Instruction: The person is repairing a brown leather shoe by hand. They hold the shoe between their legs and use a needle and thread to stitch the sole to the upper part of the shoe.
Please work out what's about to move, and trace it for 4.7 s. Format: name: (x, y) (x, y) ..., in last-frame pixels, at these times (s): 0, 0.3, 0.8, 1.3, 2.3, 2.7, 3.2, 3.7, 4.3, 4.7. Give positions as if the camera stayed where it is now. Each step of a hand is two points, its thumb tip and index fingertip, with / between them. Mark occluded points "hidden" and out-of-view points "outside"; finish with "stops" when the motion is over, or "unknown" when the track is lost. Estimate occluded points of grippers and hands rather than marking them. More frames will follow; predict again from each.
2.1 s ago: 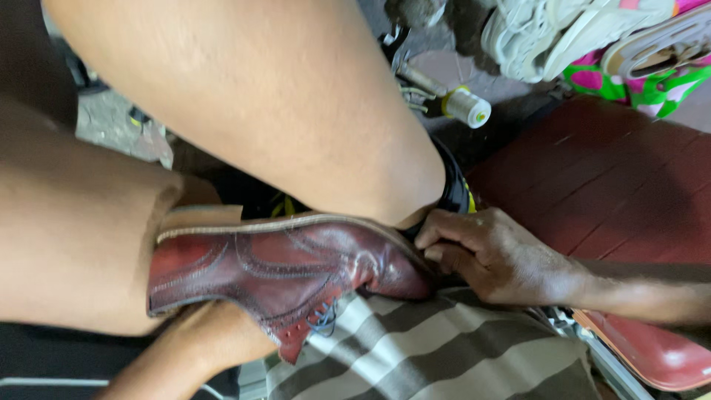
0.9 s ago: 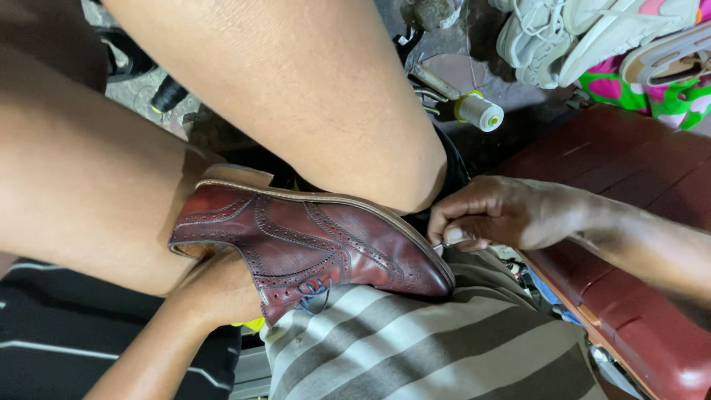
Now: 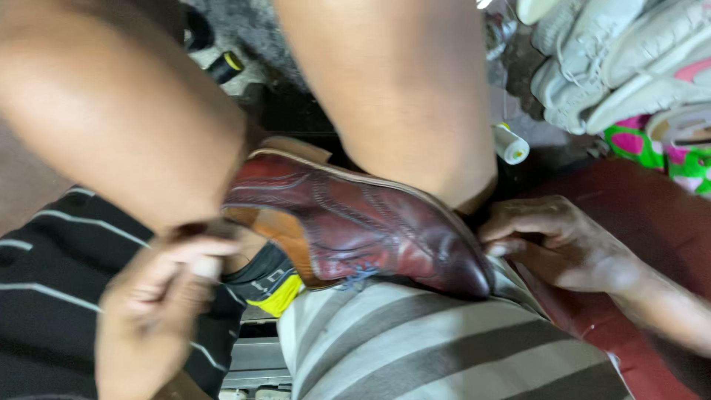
brown leather brogue shoe: (355, 228) (372, 219) (359, 234) (269, 215) (350, 208) (355, 205) (355, 201) (356, 203) (353, 197) (351, 197)
brass-handled stitching awl: (490, 244) (507, 235) (541, 218) (536, 206) stops
black stitching thread: hidden (284, 233) (291, 264) (283, 292) (300, 252) (305, 253) (302, 255) (305, 253) stops
left hand: (217, 257)/(225, 240) (233, 260)/(218, 250) (255, 277)/(245, 268) (254, 289)/(241, 293) (287, 268)/(271, 245) (287, 266)/(275, 253) (262, 262)/(269, 270) (282, 273)/(273, 279) (286, 261)/(275, 269) (286, 253)/(287, 259)
right hand: (490, 251)/(485, 243) (504, 243)/(499, 239) (476, 286)/(471, 233) (302, 283)/(239, 224) (361, 299)/(349, 285) (362, 295)/(352, 282) (360, 299)/(347, 281) (357, 312)/(348, 287) (362, 308)/(346, 280) (359, 306)/(343, 279)

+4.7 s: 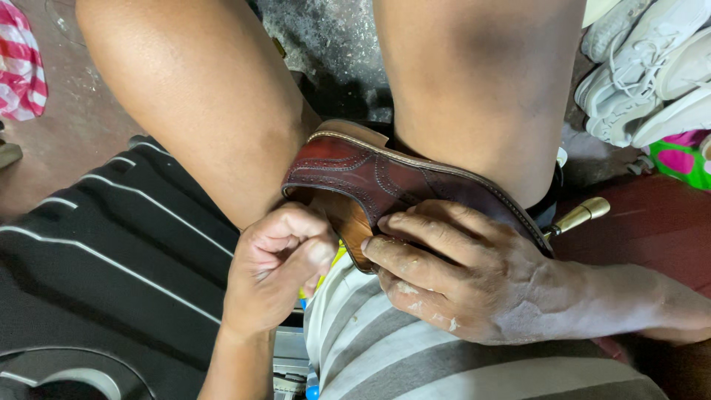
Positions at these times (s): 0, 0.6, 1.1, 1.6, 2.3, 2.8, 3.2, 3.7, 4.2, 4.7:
brown leather brogue shoe: (398, 189) (406, 202) (377, 205) (394, 207) (387, 215) (382, 222) (380, 217) (373, 223) (370, 226) (371, 220)
brass-handled stitching awl: (579, 214) (579, 214) (579, 214) (579, 214) (553, 232) (536, 245) hidden hidden hidden hidden
black stitching thread: (349, 236) (256, 233) hidden hidden hidden hidden hidden hidden hidden hidden
left hand: (328, 239)/(328, 244) (358, 246)/(349, 239) (386, 262)/(385, 247) (424, 249)/(435, 235) (409, 256)/(427, 245) (367, 270)/(380, 258) (391, 258)/(414, 249) (356, 265)/(367, 255) (362, 271)/(369, 261) (380, 261)/(402, 245)
right hand: (398, 298)/(384, 268) (400, 328)/(363, 284) (437, 323)/(424, 283) (486, 256)/(510, 184) (479, 257)/(490, 184) (541, 254)/(527, 207) (532, 255)/(518, 231) (527, 240)/(508, 219) (522, 239)/(503, 219) (521, 235)/(505, 218)

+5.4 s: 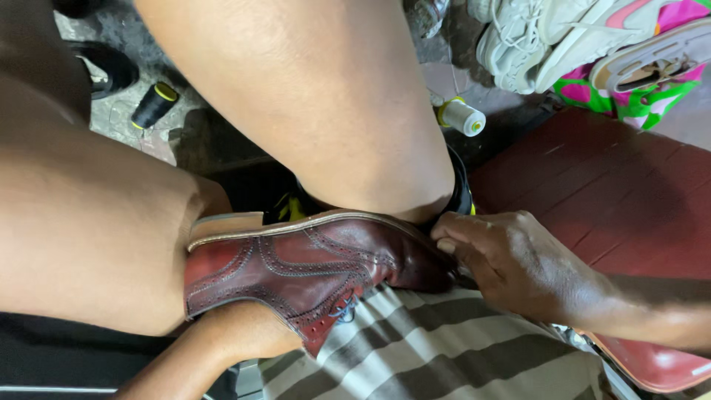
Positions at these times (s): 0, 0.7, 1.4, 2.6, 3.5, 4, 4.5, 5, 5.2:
brown leather brogue shoe: (311, 272) (330, 257) (330, 260) (327, 254) (309, 273) (362, 240) stops
brass-handled stitching awl: hidden hidden (467, 238) (472, 230) (521, 175) (523, 191) (536, 221) (547, 211) (553, 210)
black stitching thread: hidden hidden hidden hidden (482, 226) (484, 232) (495, 231) (464, 250) (474, 229)
left hand: (352, 301)/(377, 264) (344, 296)/(344, 277) (337, 296)/(332, 253) (310, 292)/(310, 243) (280, 320)/(279, 276) (287, 293)/(249, 259) (484, 236)/(490, 225) (452, 257)/(501, 211) (452, 253)/(489, 205)
right hand: (457, 249)/(437, 234) (472, 237)/(462, 227) (483, 256)/(459, 245) (479, 266)/(458, 231) (501, 200)/(517, 168) (497, 223)/(513, 190) (530, 270)/(505, 232) (519, 236)/(518, 239) (518, 218)/(506, 210)

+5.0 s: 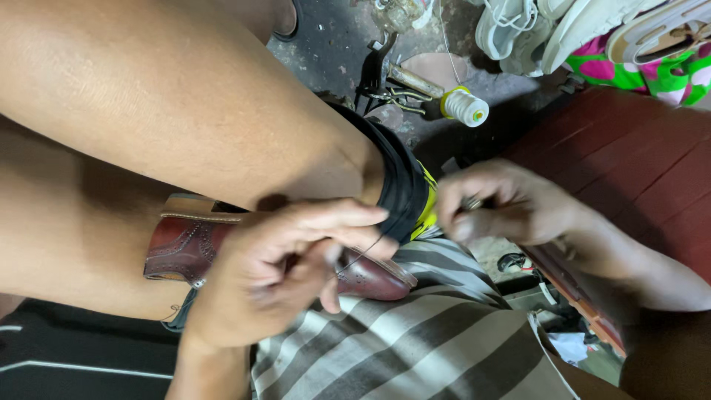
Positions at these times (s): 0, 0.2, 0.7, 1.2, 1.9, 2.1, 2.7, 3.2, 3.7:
brown leather brogue shoe: (211, 250) (211, 250) (224, 257) (211, 251) (222, 252) (231, 265) (245, 288) (232, 324) (225, 312)
brass-handled stitching awl: (472, 203) (457, 204) (502, 192) (456, 196) (415, 215) (402, 261) (390, 245) (395, 291) (429, 228)
black stitching thread: (364, 251) (365, 230) (369, 256) (363, 255) (310, 304) (314, 332) (326, 362) (322, 370) (360, 305)
left hand: (333, 260)/(364, 211) (338, 256)/(355, 206) (389, 325)/(383, 206) (328, 342)/(321, 212) (279, 379)/(293, 249) (346, 365)/(312, 244) outside/(296, 334) outside/(306, 292) (341, 360)/(310, 264)
right hand: (446, 232)/(452, 235) (426, 214)/(417, 206) (473, 211)/(465, 216) (429, 225)/(428, 226) (400, 259)/(385, 233) (387, 318)/(360, 275) (383, 303)/(335, 238) (374, 347)/(348, 296) (393, 257)/(398, 247)

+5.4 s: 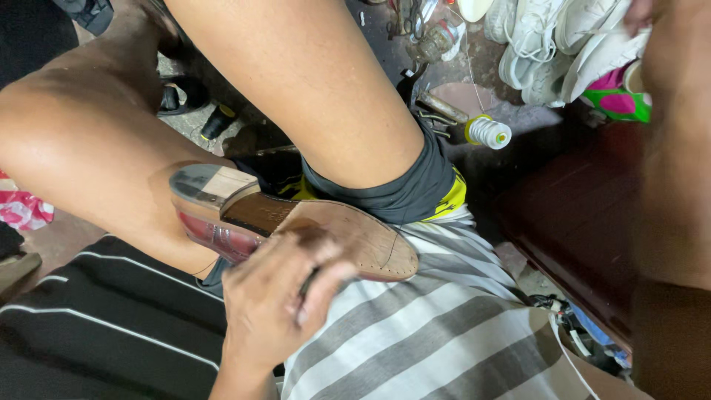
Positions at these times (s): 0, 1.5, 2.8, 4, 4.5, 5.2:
brown leather brogue shoe: (291, 228) (258, 236) (269, 243) (285, 237) (275, 225) (263, 188)
brass-handled stitching awl: hidden (357, 237) hidden (407, 267) (396, 262) (404, 238)
left hand: (351, 263)/(332, 239) (341, 257)/(332, 240) (366, 297)/(348, 257) (373, 297)/(346, 268) (376, 283)/(353, 248) (374, 265)/(358, 224)

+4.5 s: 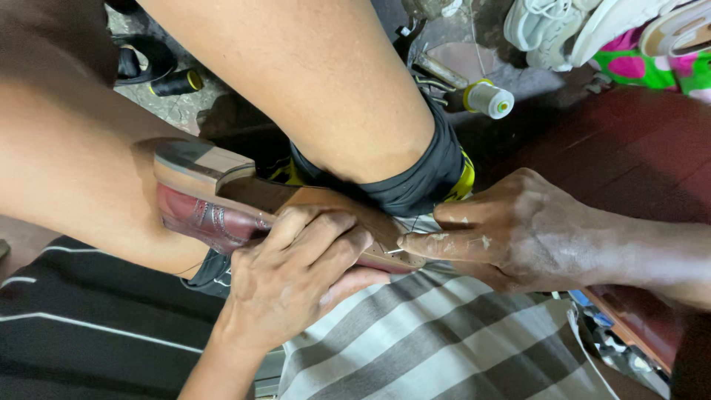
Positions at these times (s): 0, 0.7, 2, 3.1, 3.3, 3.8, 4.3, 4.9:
brown leather brogue shoe: (267, 211) (249, 167) (239, 179) (276, 197) (274, 204) (284, 210) (269, 197) (260, 187)
brass-handled stitching awl: (402, 250) (410, 223) hidden (454, 194) (428, 204) (417, 216) (409, 229) hidden
left hand: (383, 275)/(358, 237) (381, 256)/(363, 209) (371, 262)/(359, 204) (252, 286)/(269, 207) (281, 301)/(308, 233) (291, 301)/(322, 234) (288, 283)/(333, 229) (289, 298)/(335, 242)
right hand: (454, 268)/(403, 242) (439, 248)/(395, 220) (426, 238)/(404, 229) (427, 209)/(396, 205) (430, 212)/(397, 206) (453, 219)/(414, 201) (455, 241)/(408, 217) (436, 249)/(395, 220)

